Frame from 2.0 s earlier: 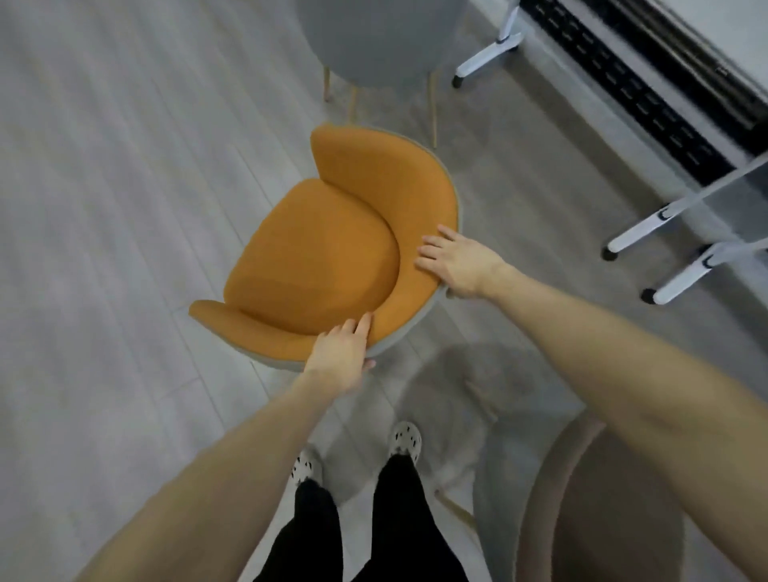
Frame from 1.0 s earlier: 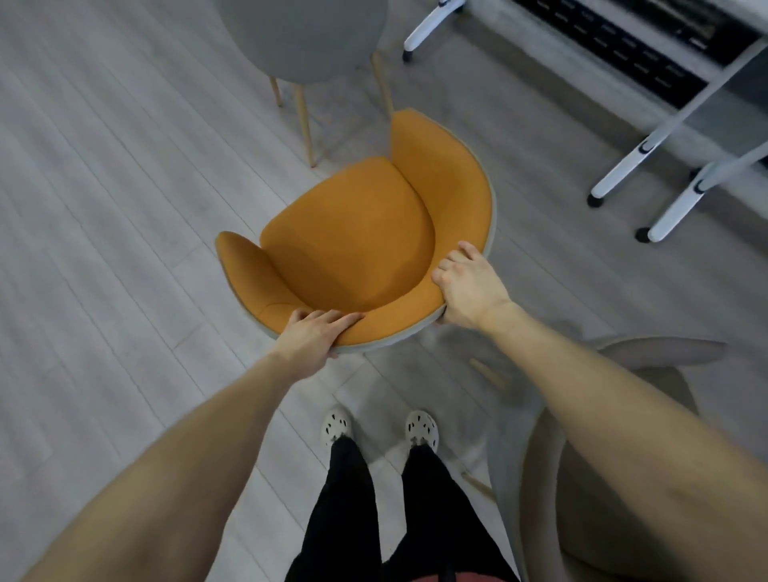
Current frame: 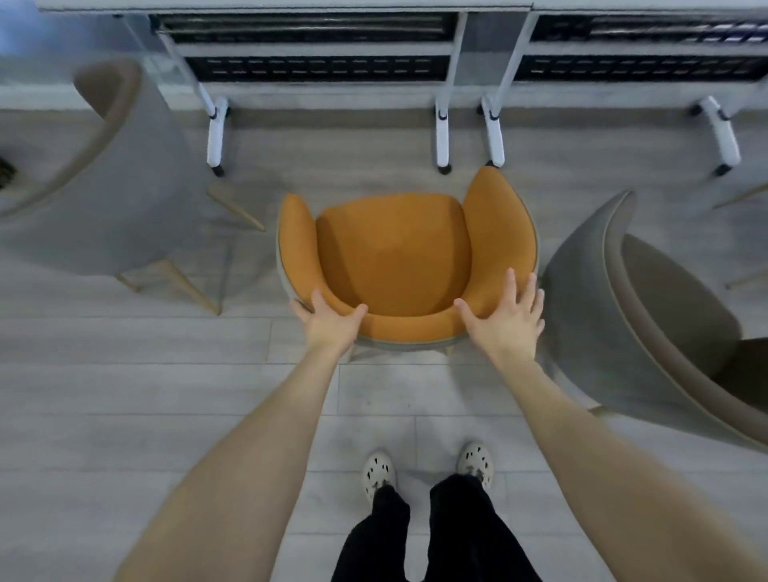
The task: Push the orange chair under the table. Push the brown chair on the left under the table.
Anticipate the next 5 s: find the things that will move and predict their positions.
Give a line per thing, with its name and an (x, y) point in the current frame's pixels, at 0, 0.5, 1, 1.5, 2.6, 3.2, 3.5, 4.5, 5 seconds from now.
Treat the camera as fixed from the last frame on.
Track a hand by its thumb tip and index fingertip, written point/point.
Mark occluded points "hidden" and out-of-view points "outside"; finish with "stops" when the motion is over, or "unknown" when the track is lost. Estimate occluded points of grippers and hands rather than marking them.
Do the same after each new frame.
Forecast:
orange chair with grey back: (402, 258) (409, 240) (420, 172) (431, 118) (421, 107) stops
brown chair with grey back: (96, 180) (96, 180) (96, 180) (96, 180) (96, 180) (96, 180) (107, 179) (119, 182) (166, 190)
left hand: (365, 307)/(318, 293) (362, 284)/(326, 260) (377, 190)/(344, 171) (391, 116)/(363, 101) (343, 134)/(330, 123) (91, 198)/(61, 186) (116, 212)/(75, 177) (95, 216)/(77, 195) (52, 255)/(60, 221)
right hand: (458, 301)/(513, 275) (482, 277)/(535, 250) (485, 187)/(532, 162) (490, 114)/(535, 92) (435, 128)/(462, 121) (175, 171)/(173, 140) (143, 153)/(105, 109) (151, 164)/(142, 144) (124, 232)/(140, 205)

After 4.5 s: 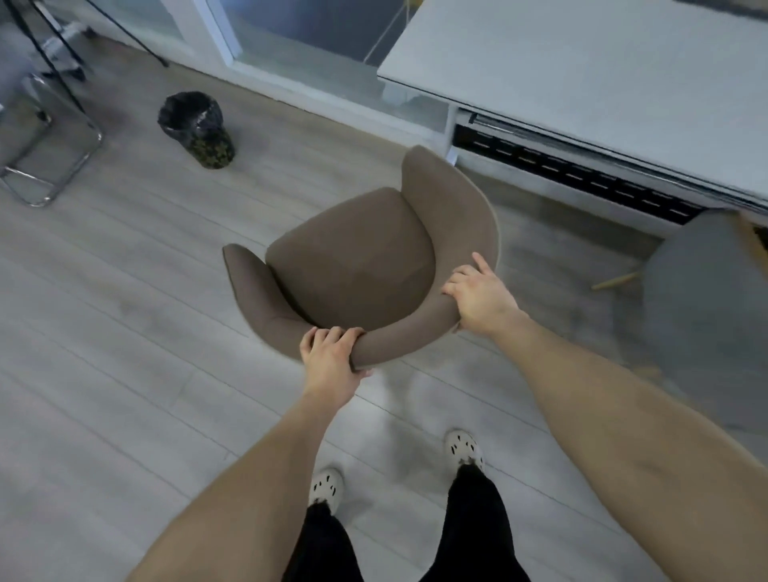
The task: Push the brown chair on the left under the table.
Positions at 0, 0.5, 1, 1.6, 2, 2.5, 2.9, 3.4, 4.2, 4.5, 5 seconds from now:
brown chair with grey back: (360, 262) (413, 293) (442, 307) (455, 293) (480, 258) (485, 255) (493, 281) (500, 283) (501, 242) (503, 231) (502, 203)
left hand: (373, 376)/(362, 337) (316, 408)/(335, 365) (339, 343)/(317, 305) (369, 310)/(343, 268) (422, 258)/(394, 219) (437, 266)/(407, 227) (423, 284)/(404, 236) (427, 260)/(392, 216) (445, 207)/(409, 164) (441, 219)/(426, 194) (534, 348)/(541, 335)
right hand: (455, 333)/(446, 295) (409, 430)/(433, 394) (442, 411)/(497, 410) (477, 372)/(539, 377) (530, 305)/(590, 304) (558, 299)/(590, 287) (536, 346)/(576, 344) (568, 347)/(596, 378) (579, 265)/(603, 299) (557, 298)/(567, 321) (610, 513)/(628, 522)

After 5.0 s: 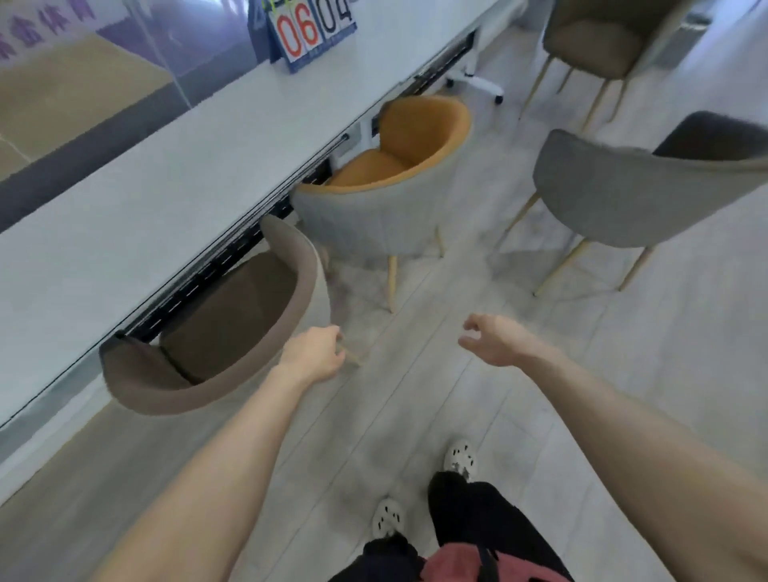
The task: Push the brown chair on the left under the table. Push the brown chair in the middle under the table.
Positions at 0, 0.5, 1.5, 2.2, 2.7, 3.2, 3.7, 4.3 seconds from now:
brown chair with grey back: (654, 174) (654, 174) (675, 155) (640, 157) (576, 118) (534, 96) (494, 84) (482, 86)
left hand: (345, 351)/(338, 341) (541, 278)/(530, 270) (665, 202)/(658, 179) (677, 199)/(658, 187) (653, 130)/(615, 132) (607, 88)/(573, 98) (553, 72)/(527, 79) (539, 72)/(516, 77)
right hand: (460, 337)/(468, 325) (656, 316)/(659, 315) (754, 202)/(749, 177) (744, 177)/(723, 166) (669, 118)/(647, 109) (618, 82)/(600, 77) (568, 58)/(552, 54) (558, 57)/(542, 55)

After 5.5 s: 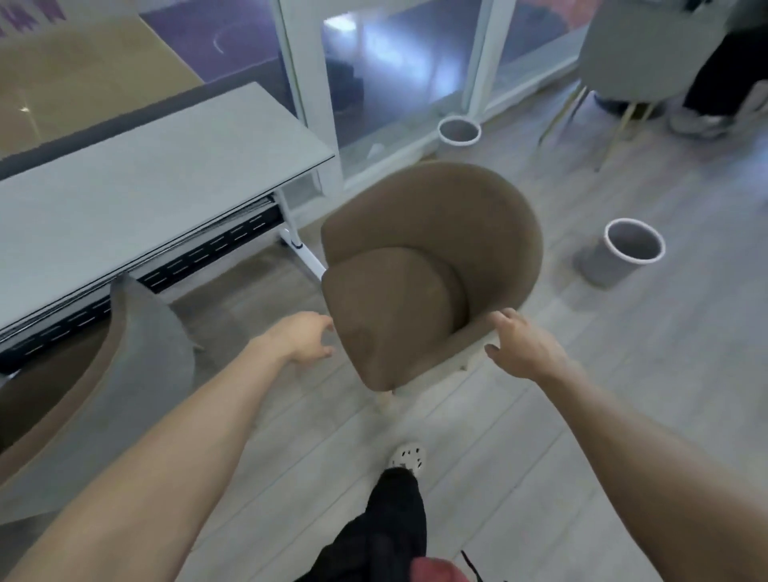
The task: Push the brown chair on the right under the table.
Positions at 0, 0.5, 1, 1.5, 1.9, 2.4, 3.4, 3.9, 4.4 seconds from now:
brown chair with grey back: (426, 276) (426, 276) (426, 276) (401, 293) (398, 300) (399, 303) (399, 284) (386, 269) (325, 263)
left hand: (336, 348)/(329, 326) (443, 274)/(430, 265) (487, 247)/(463, 251) (510, 272)/(484, 276) (545, 247)/(503, 268) (523, 236)/(501, 251) (484, 282)/(463, 325) (425, 284)/(393, 309) (327, 282)/(283, 302)
right hand: (489, 346)/(493, 325) (541, 233)/(532, 227) (535, 185)/(511, 180) (512, 197)/(472, 199) (488, 191)/(459, 204) (494, 195)/(464, 203) (488, 213)/(484, 181) (467, 211)/(480, 182) (393, 203)/(416, 177)

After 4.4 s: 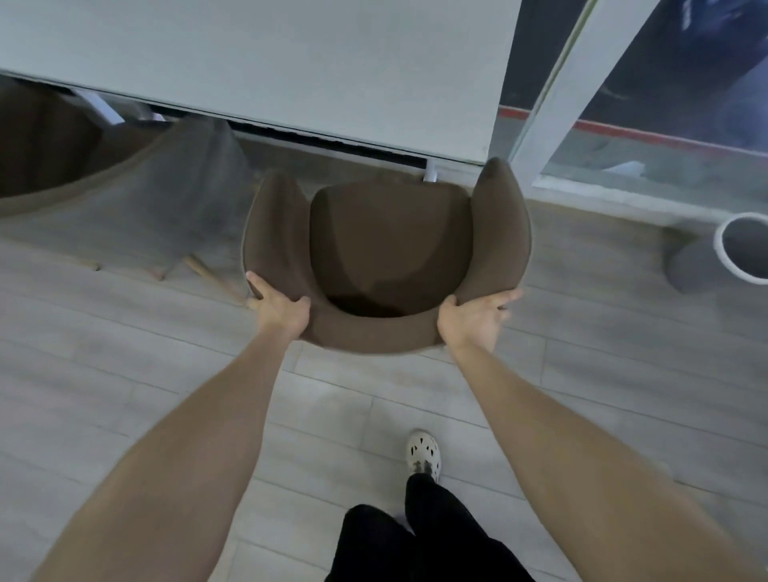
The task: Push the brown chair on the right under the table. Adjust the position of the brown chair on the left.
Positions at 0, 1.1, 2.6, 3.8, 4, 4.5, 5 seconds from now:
brown chair with grey back: (390, 254) (352, 211) hidden hidden hidden hidden hidden
left hand: (305, 299)/(245, 278) (235, 266)/(228, 254) outside outside outside outside outside
right hand: (458, 297)/(526, 296) (334, 283)/(376, 258) outside outside outside outside outside

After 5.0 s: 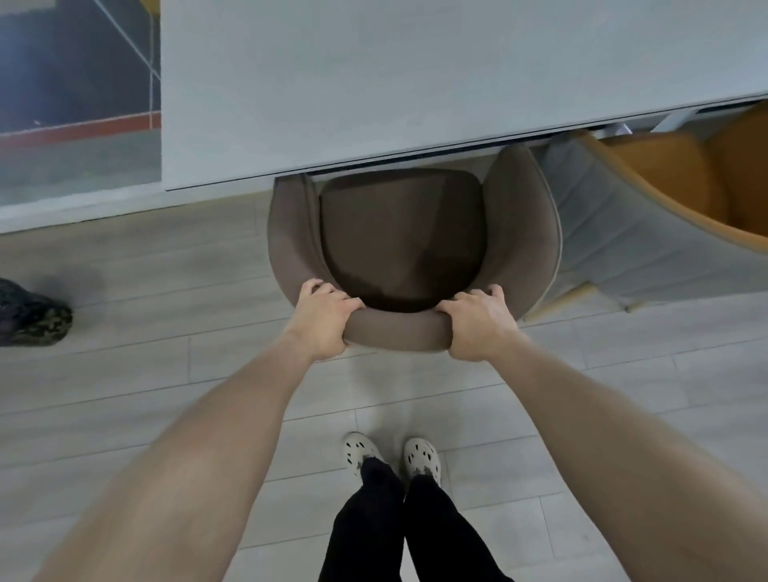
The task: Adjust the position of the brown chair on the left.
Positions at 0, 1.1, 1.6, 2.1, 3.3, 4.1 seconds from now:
brown chair with grey back: (408, 246) (392, 303) (389, 306) (382, 296) (376, 295) (370, 296)
left hand: (347, 342)/(359, 313) (331, 428)/(342, 393) (334, 436)/(345, 400) (325, 426)/(338, 391) (319, 430)/(329, 394) (366, 409)/(363, 364)
right hand: (453, 342)/(441, 319) (461, 420)/(451, 387) (459, 422)/(445, 385) (453, 407)/(436, 374) (444, 413)/(429, 380) (479, 413)/(479, 358)

